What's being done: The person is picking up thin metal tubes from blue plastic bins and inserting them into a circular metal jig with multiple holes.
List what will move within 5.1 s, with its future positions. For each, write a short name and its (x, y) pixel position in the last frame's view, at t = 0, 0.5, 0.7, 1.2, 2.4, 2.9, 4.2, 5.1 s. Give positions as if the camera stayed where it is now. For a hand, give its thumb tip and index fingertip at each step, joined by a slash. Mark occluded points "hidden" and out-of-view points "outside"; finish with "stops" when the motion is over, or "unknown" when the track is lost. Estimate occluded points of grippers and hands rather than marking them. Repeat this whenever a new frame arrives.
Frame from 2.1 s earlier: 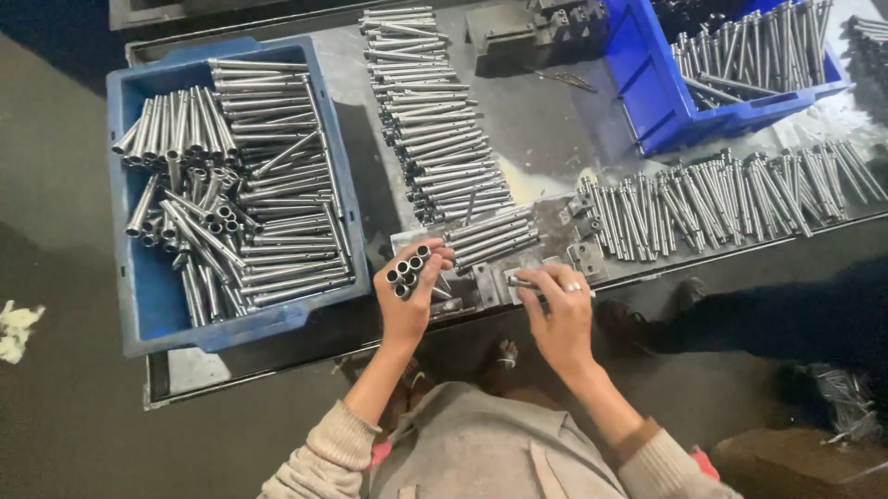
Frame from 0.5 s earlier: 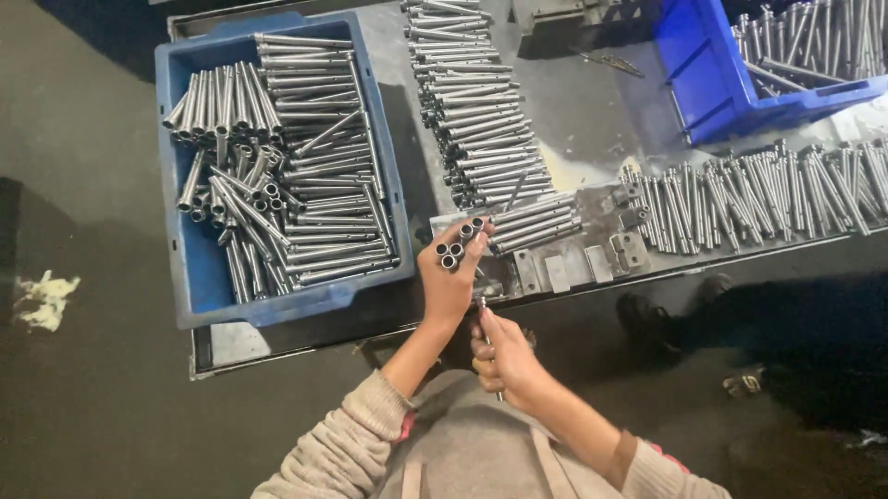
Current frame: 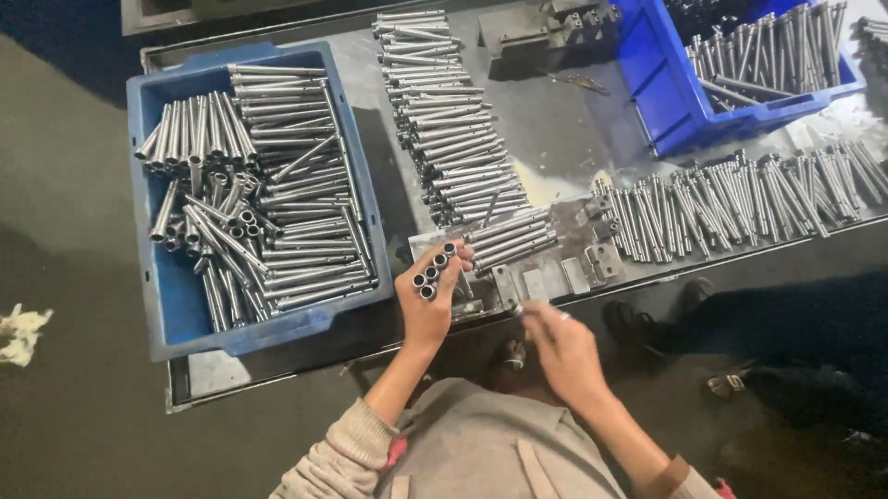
thin metal tube: (552, 316) (571, 309) (694, 216) hidden hidden hidden hidden hidden
thin metal tube: hidden hidden hidden (476, 251) (576, 283) (608, 292) hidden hidden
thin metal tube: hidden hidden hidden hidden hidden hidden (450, 395) (562, 292)
left hand: (459, 255)/(462, 242) (461, 250)/(467, 243) (449, 252)/(456, 240) (468, 256)/(468, 242) (458, 257)/(463, 241) (447, 251)/(457, 237) (435, 273)/(468, 250) (444, 272)/(439, 216)
right hand: (529, 324)/(520, 314) (538, 327)/(542, 322) (684, 207)/(688, 189) (469, 262)/(474, 267) (549, 284)/(547, 274) (583, 300)/(583, 298) (446, 384)/(444, 404) (528, 302)/(523, 294)

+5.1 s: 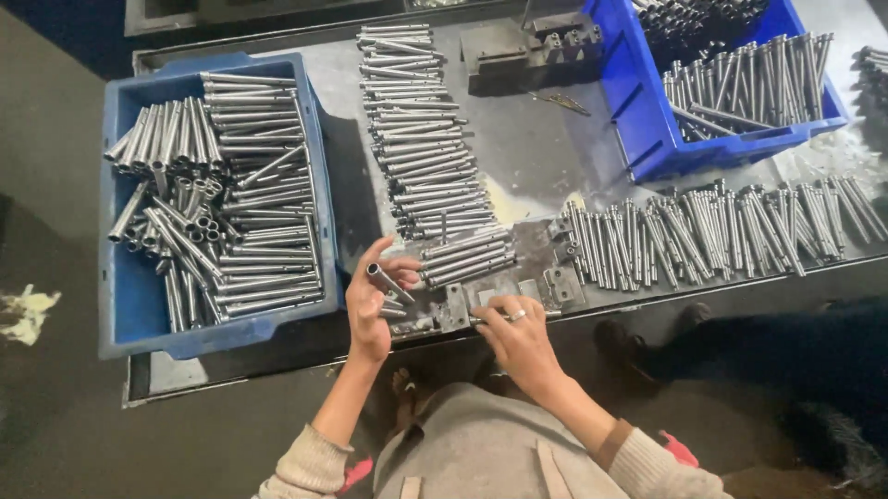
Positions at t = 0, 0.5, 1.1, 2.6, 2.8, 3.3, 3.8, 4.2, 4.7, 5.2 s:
small bundle of metal tubes: (384, 280) (387, 277) (364, 297) (381, 275) (381, 271) (374, 306) (364, 307) (376, 300) (377, 301) hidden
thin metal tube: (513, 317) (602, 307) hidden hidden hidden hidden hidden hidden hidden hidden
thin metal tube: hidden hidden (415, 285) (523, 340) (691, 243) hidden hidden hidden hidden hidden
thin metal tube: hidden hidden hidden hidden hidden (442, 290) (408, 375) (509, 309) (581, 314) hidden
left hand: (376, 294)/(388, 235) (371, 290)/(395, 248) (370, 290)/(405, 267) (381, 299)/(401, 258) (369, 305)/(395, 251) (365, 290)/(407, 252) (360, 288)/(403, 270) (364, 281)/(416, 279) (349, 282)/(413, 279) (405, 301)/(407, 259)
right hand: (478, 325)/(476, 316) (573, 306)/(567, 290) (405, 288)/(411, 298) (490, 353)/(491, 349) (667, 232)/(705, 205) (437, 291)/(430, 308) (407, 348)/(404, 381) (492, 309)/(485, 300) (545, 320)/(543, 309) (415, 319)/(386, 313)

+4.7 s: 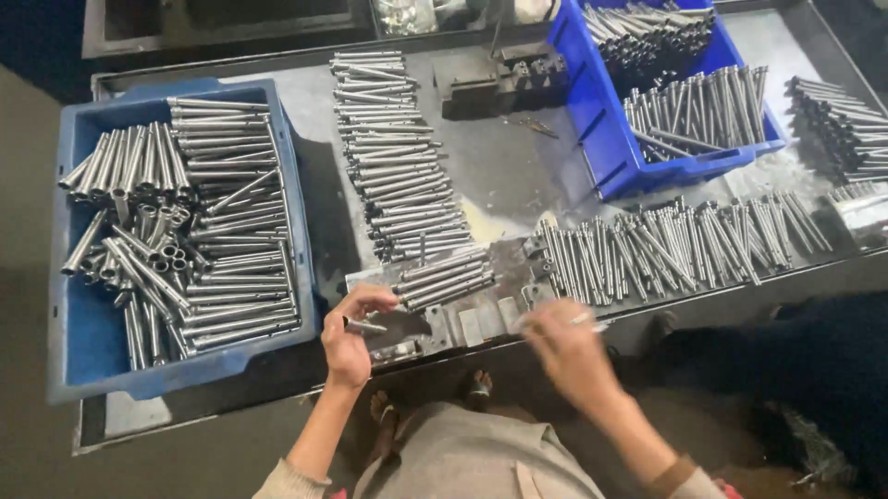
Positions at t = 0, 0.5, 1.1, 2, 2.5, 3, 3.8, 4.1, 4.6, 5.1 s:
large bundle of metal tubes: hidden hidden hidden hidden hidden hidden (128, 219) (99, 224) (88, 201) (96, 217)
thin metal tube: hidden (386, 319) (397, 395) (491, 310) hidden hidden hidden hidden hidden hidden
thin metal tube: hidden hidden hidden hidden hidden hidden hidden hidden (125, 250) (153, 269)
left hand: (331, 308)/(395, 301) (390, 325)/(390, 281) (322, 314)/(388, 294) (340, 300)/(400, 287) (351, 312)/(396, 297) (233, 421)/(265, 416) (148, 278)/(127, 178) (144, 262)/(114, 189) (126, 237)/(86, 160) (172, 246)/(109, 164)
right hand: (528, 334)/(525, 323) (399, 342)/(369, 337) (391, 377)/(391, 408) (454, 325)/(460, 321) (635, 226)/(677, 200) (168, 296)/(188, 202) (76, 241)/(119, 180) (76, 176)/(83, 190) (85, 149)/(63, 168) (20, 175)/(99, 154)

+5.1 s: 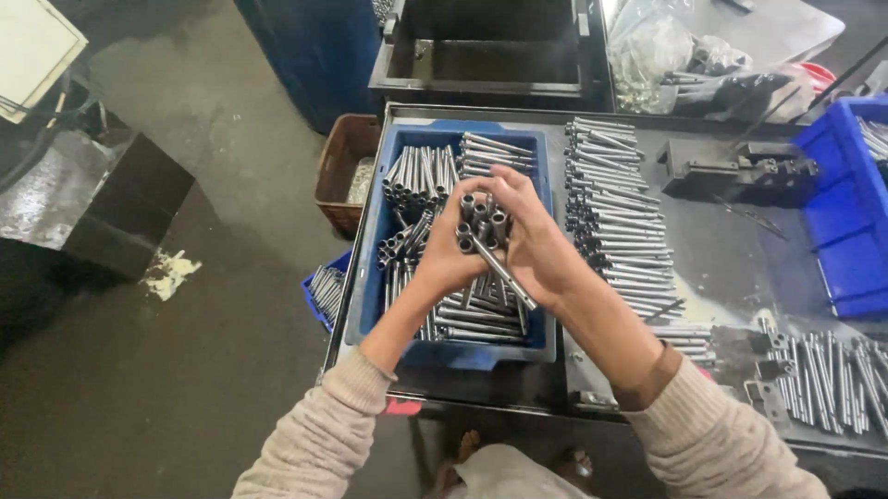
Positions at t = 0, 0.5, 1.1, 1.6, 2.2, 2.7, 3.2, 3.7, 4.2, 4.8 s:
large bundle of metal tubes: (480, 222) (498, 263) (523, 268) (611, 307) (629, 357) (615, 356) (617, 356) (616, 360) (624, 356) (607, 357)
thin metal tube: (502, 272) (510, 309) (630, 317) (822, 418) (602, 468) (607, 464) (728, 410) outside hidden hidden
thin metal tube: hidden hidden hidden hidden hidden hidden hidden hidden (644, 362) (606, 463)
left hand: (510, 257)/(493, 185) (497, 294)/(488, 258) (542, 293)/(548, 260) (655, 324)/(632, 283) (656, 378)/(652, 343) (641, 377)/(632, 339) (652, 372)/(631, 341) (646, 366)/(628, 344) (659, 365)/(645, 349) (638, 367)/(628, 352)
right hand: (496, 186)/(493, 176) (478, 344)/(522, 254) (666, 335)/(662, 385) (788, 409)/(787, 389) (603, 424)/(585, 450) (606, 419)/(591, 442) (688, 408)/(693, 404) (881, 440)/(865, 401) (642, 368)/(639, 368) (607, 423)/(594, 451)

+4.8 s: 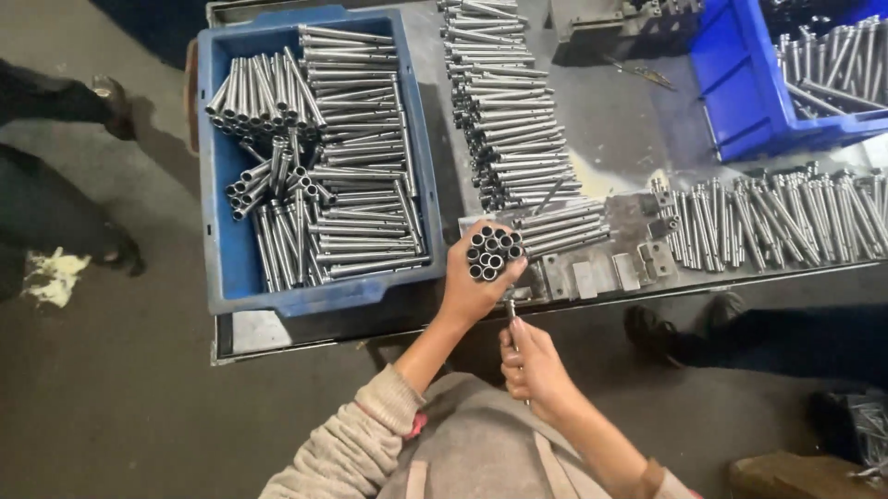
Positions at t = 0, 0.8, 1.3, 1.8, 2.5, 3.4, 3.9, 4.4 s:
large bundle of metal tubes: (493, 254) (514, 257) (503, 257) (490, 255) (498, 253) (514, 255) stops
thin metal tube: (519, 352) (611, 270) (697, 219) hidden hidden hidden hidden hidden
thin metal tube: hidden hidden hidden (511, 337) (521, 347) (736, 220) hidden hidden
thin metal tube: hidden hidden hidden hidden hidden hidden (524, 251) (717, 285)
left hand: (523, 256)/(514, 242) (549, 261)/(534, 242) (546, 262)/(528, 242) (529, 255)/(511, 238) (534, 256)/(519, 235) (551, 250)/(535, 235) (557, 257)/(539, 240) (552, 262)/(538, 247)
right hand: (515, 314)/(507, 344) (571, 277)/(578, 275) (680, 221)/(694, 196) (509, 322)/(496, 343) (510, 340)/(504, 342) (718, 218)/(740, 195) (548, 257)/(549, 245) (719, 273)/(706, 317)

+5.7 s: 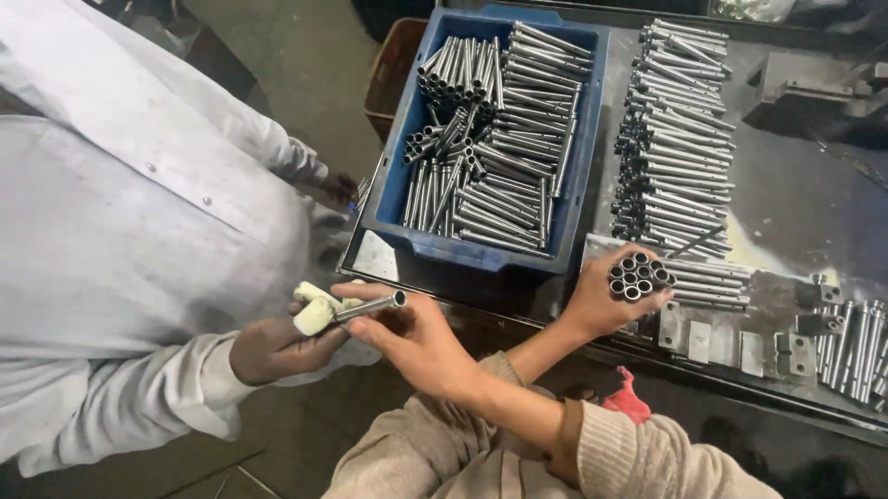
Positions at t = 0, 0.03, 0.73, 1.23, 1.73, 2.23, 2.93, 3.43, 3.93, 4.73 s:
large bundle of metal tubes: (638, 276) (637, 278) (628, 267) (628, 266) (624, 275) (638, 277) (620, 269) (618, 261) (630, 270) (625, 268)
thin metal tube: (364, 309) (364, 309) (335, 235) hidden hidden hidden hidden hidden hidden hidden
thin metal tube: hidden hidden hidden hidden hidden (667, 295) (596, 376) (745, 359) (722, 363) (739, 357)
left hand: (632, 258)/(637, 248) (628, 259)/(636, 253) (309, 271)/(309, 274) (659, 280)/(648, 259) (664, 284)/(653, 264) (676, 301)/(667, 266) (653, 286)/(652, 271) (653, 273)/(639, 256) (672, 282)/(657, 267) (667, 278)/(653, 269)
right hand: (352, 323)/(335, 284) (346, 324)/(329, 285) (414, 312)/(411, 274) (412, 290)/(393, 302) (514, 306)/(485, 285) (655, 307)/(655, 272) (601, 339)/(585, 360) (716, 351)/(711, 338) (672, 370)/(677, 352) (690, 348)/(690, 344)

